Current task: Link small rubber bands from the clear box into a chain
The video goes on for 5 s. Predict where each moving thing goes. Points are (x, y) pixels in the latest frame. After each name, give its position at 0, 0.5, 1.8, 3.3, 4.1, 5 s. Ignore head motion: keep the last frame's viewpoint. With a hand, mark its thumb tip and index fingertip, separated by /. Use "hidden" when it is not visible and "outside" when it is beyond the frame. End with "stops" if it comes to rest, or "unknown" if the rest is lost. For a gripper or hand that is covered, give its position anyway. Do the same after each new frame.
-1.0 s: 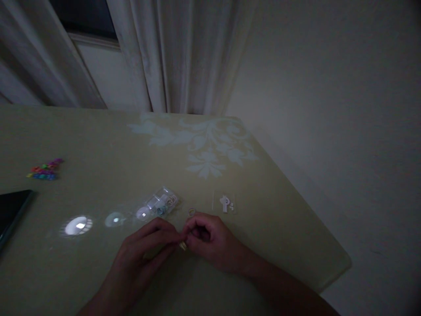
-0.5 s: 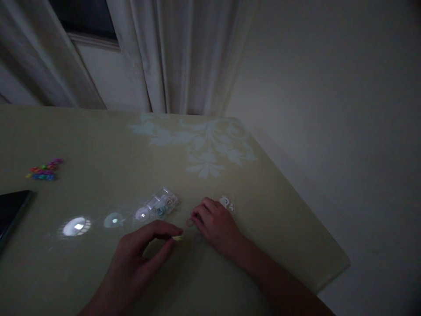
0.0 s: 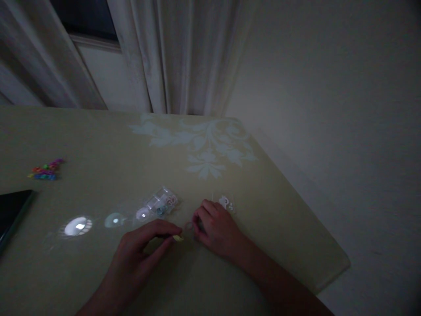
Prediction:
yellow rubber bands: (178, 238) (176, 236) hidden (152, 204) stops
purple rubber band: hidden hidden (198, 239) hidden (188, 236) (193, 221)
small cluster of pink rubber bands: (189, 226) (188, 228) (172, 244) hidden hidden hidden
left hand: (172, 237)/(177, 234) (170, 235)/(176, 233) (144, 215)/(160, 197) (175, 233)/(176, 240) (181, 237)/(189, 232) (182, 230)/(183, 237)
right hand: (194, 223)/(195, 222) (196, 224)/(196, 221) (200, 214)/(196, 214) (199, 245)/(199, 242) (190, 240)/(191, 239) (196, 223)/(197, 223)

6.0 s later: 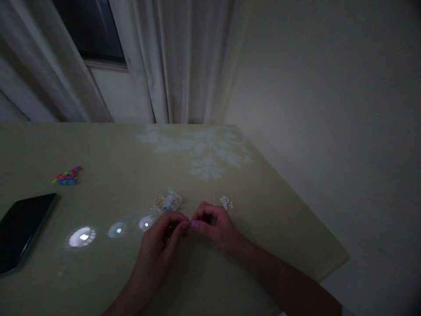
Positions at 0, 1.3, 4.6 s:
left hand: (187, 222)/(187, 227) (178, 234)/(181, 238) unknown
right hand: (190, 224)/(194, 225) (189, 230)/(194, 230) (217, 192)/(221, 186)

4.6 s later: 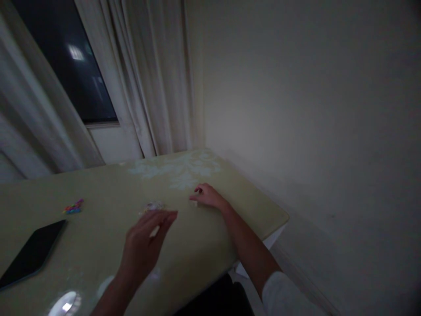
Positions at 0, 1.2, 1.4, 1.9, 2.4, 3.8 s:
clear plastic box: (154, 208) (168, 221) (170, 221) (174, 218) hidden (202, 180)
clear lid with white label: (196, 200) (173, 213) (175, 213) (174, 214) hidden (202, 178)
right hand: (192, 197)/(196, 192) (168, 210)/(171, 204) (169, 214)/(172, 207) (173, 223)/(169, 211) (170, 214)/(166, 211) (151, 216)/(159, 217)

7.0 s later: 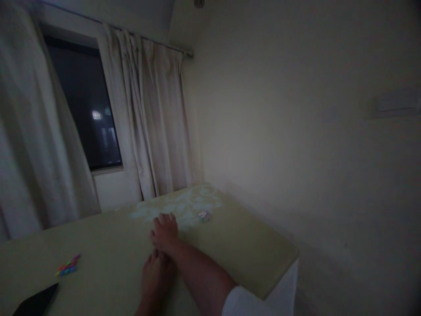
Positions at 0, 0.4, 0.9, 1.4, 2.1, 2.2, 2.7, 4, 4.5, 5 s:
clear plastic box: (205, 217) (197, 233) (184, 263) (185, 266) (186, 256) (187, 256) (172, 245) (149, 258) (152, 256) (155, 254)
clear lid with white label: (205, 214) (198, 230) (186, 260) (188, 264) (191, 248) (197, 235) (207, 238) stops
left hand: (173, 253)/(172, 244) (180, 260)/(174, 241) (181, 280)/(184, 247) (184, 278)/(186, 248) (184, 271)/(181, 249) (183, 268)/(178, 247) (168, 257)/(169, 236) (152, 254)/(141, 243) (167, 254)/(162, 247) (174, 256)/(171, 255)
right hand: (154, 231)/(157, 218) (191, 243)/(189, 231) (178, 267)/(183, 254) (177, 278)/(181, 258) (181, 251)/(187, 239) (189, 238)/(194, 230) (179, 259)/(181, 246) (164, 271)/(168, 251) (172, 267)/(172, 257) (174, 260)/(173, 258)

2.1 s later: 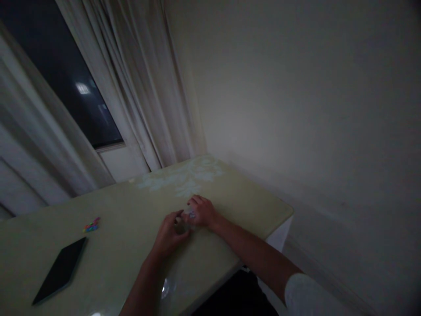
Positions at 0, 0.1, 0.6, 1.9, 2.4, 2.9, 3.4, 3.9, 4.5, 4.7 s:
clear plastic box: (186, 219) (186, 219) (172, 210) (152, 221) (154, 220) stops
clear lid with white label: (190, 212) (196, 201) (204, 204) stops
left hand: (187, 228)/(184, 213) (186, 226)/(181, 211) (173, 219)/(173, 203) (159, 217)/(148, 209) (172, 216)/(168, 212) (178, 218)/(177, 217) (175, 216)/(174, 216) (173, 216)/(173, 216) (175, 214)/(174, 212) (176, 214)/(174, 211)
right hand: (183, 214)/(189, 204) (190, 204)/(196, 197) (183, 220)/(184, 210) (171, 229)/(173, 214) (178, 226)/(177, 218) (179, 220)/(178, 219) (179, 214)/(177, 213) (180, 212)/(177, 213) (176, 218)/(175, 215) (176, 216)/(175, 215)

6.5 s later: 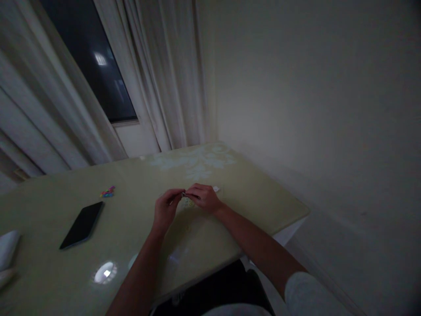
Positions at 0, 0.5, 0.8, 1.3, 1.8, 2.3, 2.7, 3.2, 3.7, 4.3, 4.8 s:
bunch of pastel rubber bands: (184, 194) (184, 194) (182, 193) (182, 194) (174, 187) (176, 191) (176, 194) (170, 200) (180, 196) (176, 190) (178, 193)
left hand: (183, 191)/(182, 191) (184, 191)/(183, 191) (183, 191)/(182, 189) (183, 193)/(182, 191) (174, 188)/(174, 188) (174, 188)/(174, 189) (173, 189)/(175, 190) (170, 191)/(172, 195) (181, 193)/(181, 189) (174, 188)/(176, 187) (177, 190)/(178, 190)
right hand: (185, 195)/(183, 196) (185, 196)/(185, 194) (186, 195)/(183, 194) (184, 199)/(184, 198) (190, 189)/(190, 191) (183, 204)/(184, 201) (184, 206)/(183, 206) (183, 199)/(183, 200) (186, 192)/(185, 195) (186, 194)/(185, 194) (184, 198)/(185, 199)

